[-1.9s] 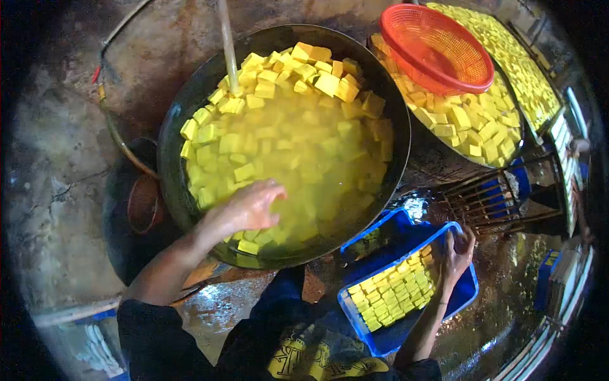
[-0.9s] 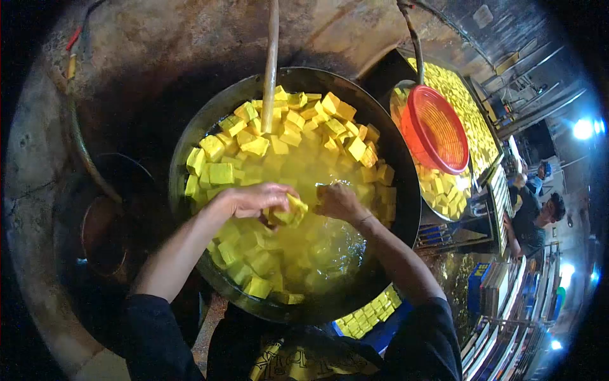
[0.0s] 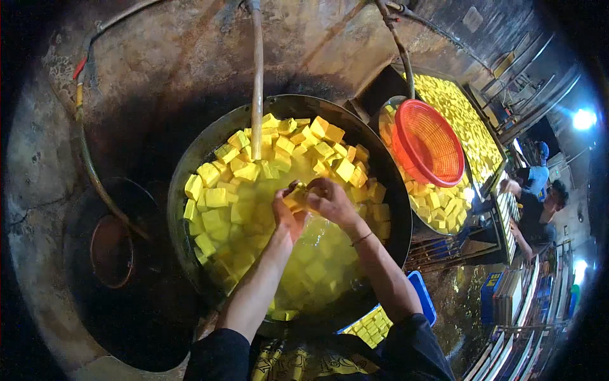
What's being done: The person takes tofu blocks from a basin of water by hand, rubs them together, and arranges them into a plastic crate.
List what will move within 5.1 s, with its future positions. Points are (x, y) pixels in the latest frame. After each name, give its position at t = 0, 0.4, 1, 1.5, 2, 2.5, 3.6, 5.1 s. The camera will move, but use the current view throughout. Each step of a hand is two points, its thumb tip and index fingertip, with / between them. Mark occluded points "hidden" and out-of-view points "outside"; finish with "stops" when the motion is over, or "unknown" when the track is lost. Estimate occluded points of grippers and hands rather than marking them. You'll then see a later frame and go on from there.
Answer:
stack of yellow tofu blocks: (298, 198) (268, 187) (211, 176) (197, 182) (192, 182) (213, 180) (454, 279) hidden
left hand: (289, 188)/(299, 181) (244, 177)/(258, 166) (192, 172)/(204, 160) (176, 180)/(187, 163) (174, 181)/(184, 164) (191, 176)/(202, 163) (452, 244)/(455, 249) (283, 286)/(295, 278)
right hand: (305, 200)/(308, 192) (294, 174)/(293, 175) (278, 220)/(273, 212) (291, 208)/(283, 199) (238, 217)/(231, 209) (262, 250)/(266, 235) (461, 304)/(457, 255) (326, 288)/(331, 279)

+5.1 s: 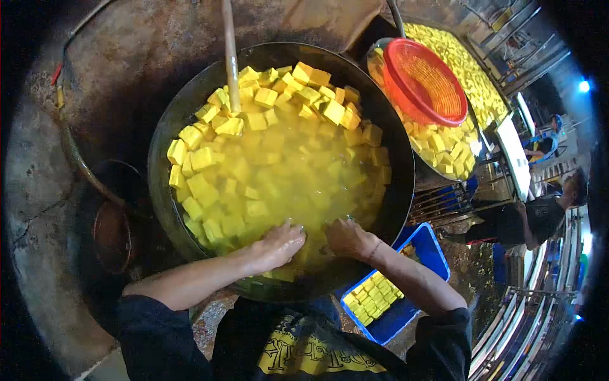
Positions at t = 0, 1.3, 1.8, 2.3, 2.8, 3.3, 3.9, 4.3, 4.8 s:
stack of yellow tofu blocks: hidden (267, 158) (280, 137) (200, 118) (195, 132) (274, 147) (454, 214) (442, 273) (409, 282)
left hand: (280, 245)/(292, 235) (266, 153)/(274, 149) (264, 136)/(269, 133) (181, 115)/(189, 99) (175, 129)/(180, 110) (259, 126)/(273, 119) (448, 174)/(448, 170) (452, 255)/(443, 243) (451, 241)/(453, 223)
right hand: (324, 243)/(329, 233) (304, 148)/(300, 137) (270, 138)/(288, 119) (254, 137)/(254, 128) (255, 168)/(252, 169) (279, 158)/(291, 146) (462, 240)/(457, 187) (445, 276)/(444, 270) (408, 257)/(412, 261)

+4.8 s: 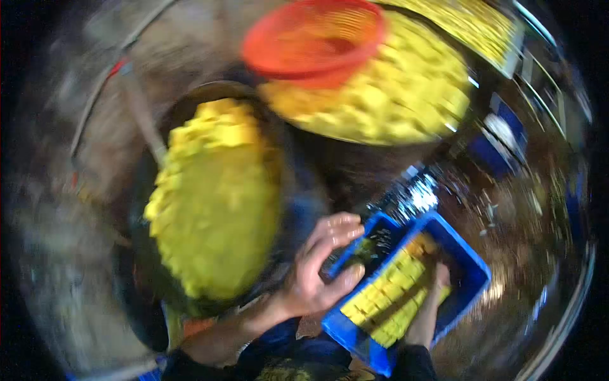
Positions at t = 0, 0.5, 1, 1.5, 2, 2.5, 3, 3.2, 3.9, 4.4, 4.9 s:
stack of yellow tofu blocks: hidden hidden hidden hidden (170, 188) (157, 182) (179, 180) (174, 185) (141, 190) (152, 189) (174, 194)
pale water hose: (143, 116) (146, 114) (124, 131) (129, 130) stops
left hand: (359, 271)/(359, 235) (171, 160)/(161, 159) (118, 178)/(115, 169) (174, 224)/(176, 211) (175, 197)/(171, 184) (151, 177)/(157, 172) (183, 173)/(190, 167) (163, 182)/(166, 169) (134, 194)/(134, 182) (156, 184)/(158, 173) (168, 163)/(182, 155)
right hand: (435, 256)/(444, 260) (426, 260)/(442, 259) (255, 258)/(269, 237) (208, 208)/(212, 200) (173, 161)/(182, 158) (172, 166)/(174, 162) (160, 178)/(171, 163) (163, 174)/(175, 161) (175, 182)/(183, 175) (137, 198)/(143, 189) (155, 227)/(172, 143)

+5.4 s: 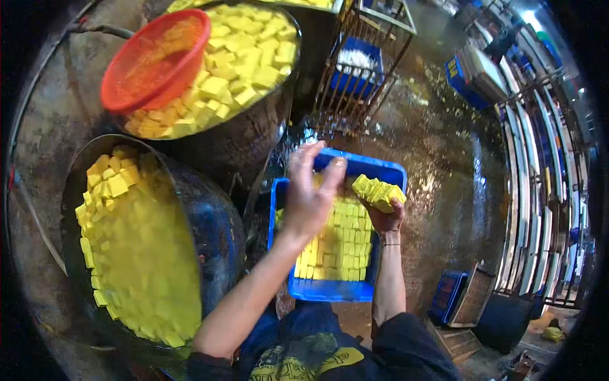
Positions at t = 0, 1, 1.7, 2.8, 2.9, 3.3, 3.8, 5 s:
stack of yellow tofu blocks: (379, 193) (310, 243) hidden hidden hidden hidden hidden hidden
stack of yellow tofu blocks: hidden hidden (132, 270) (104, 254) (108, 253) (97, 258) (77, 289) (112, 265)
left hand: (341, 163)/(322, 147) (130, 288)/(120, 272) (134, 279)/(129, 263) (97, 250)/(100, 241) (100, 244)/(104, 238) (92, 264)/(87, 250) (74, 296)/(68, 285) (95, 238)/(101, 217)
right hand: (396, 200)/(384, 181) (294, 253)/(310, 235) (172, 249)/(170, 242) (100, 260)/(100, 250) (104, 257)/(102, 243) (95, 262)/(90, 241) (122, 270)/(117, 269) (103, 282)/(69, 219)

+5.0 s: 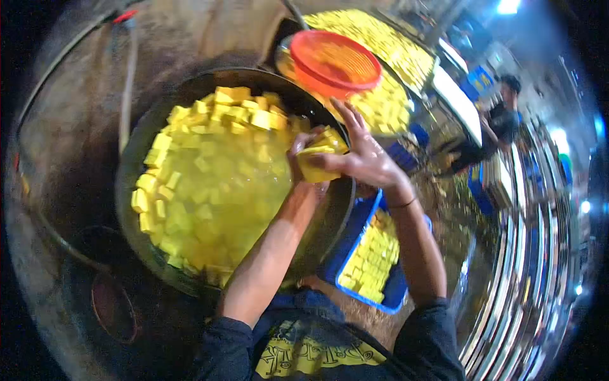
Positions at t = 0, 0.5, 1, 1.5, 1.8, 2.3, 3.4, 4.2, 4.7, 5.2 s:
stack of yellow tofu blocks: (321, 157) (368, 271) hidden hidden hidden hidden hidden hidden hidden hidden
stack of yellow tofu blocks: hidden hidden hidden hidden (216, 206) (208, 191) (167, 163) (140, 174) (195, 157) (360, 171)
left hand: (305, 130)/(324, 123) (401, 168)/(393, 166) (279, 238)/(275, 236) (260, 244)/(261, 239) (217, 217)/(216, 202) (206, 205)/(203, 192) (147, 165)/(154, 151) (126, 179)/(125, 164) (180, 152)/(191, 142) (318, 136)/(356, 138)
right hand: (320, 160)/(340, 102) (373, 259)/(363, 261) (366, 207)/(372, 198) (278, 222)/(277, 216) (246, 190)/(249, 181) (215, 167)/(217, 160) (179, 143)/(176, 139) (197, 183)/(195, 180) (201, 160)/(206, 149) (366, 186)/(339, 138)

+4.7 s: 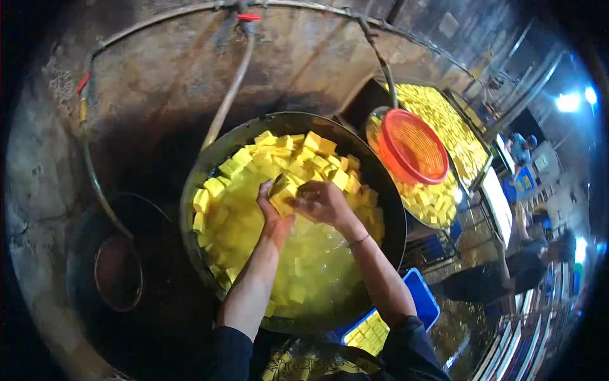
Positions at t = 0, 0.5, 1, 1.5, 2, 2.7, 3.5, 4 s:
stack of yellow tofu blocks: (285, 194) (418, 259) (373, 355) hidden hidden hidden hidden hidden
stack of yellow tofu blocks: hidden hidden hidden hidden hidden hidden (282, 193) (246, 178)
left hand: (270, 181)/(284, 177) (398, 221)/(422, 231) (415, 312)/(403, 312) (366, 273)/(366, 255) (274, 279)/(277, 276) (242, 224)/(246, 216) (273, 181)/(282, 179) (230, 174)/(240, 163)
right hand: (297, 202)/(300, 192) (424, 274)/(412, 229) (387, 340)/(381, 344) (384, 321)/(398, 318) (297, 298)/(290, 290) (286, 189)/(292, 180) (288, 192)/(291, 185) (263, 161)/(262, 149)

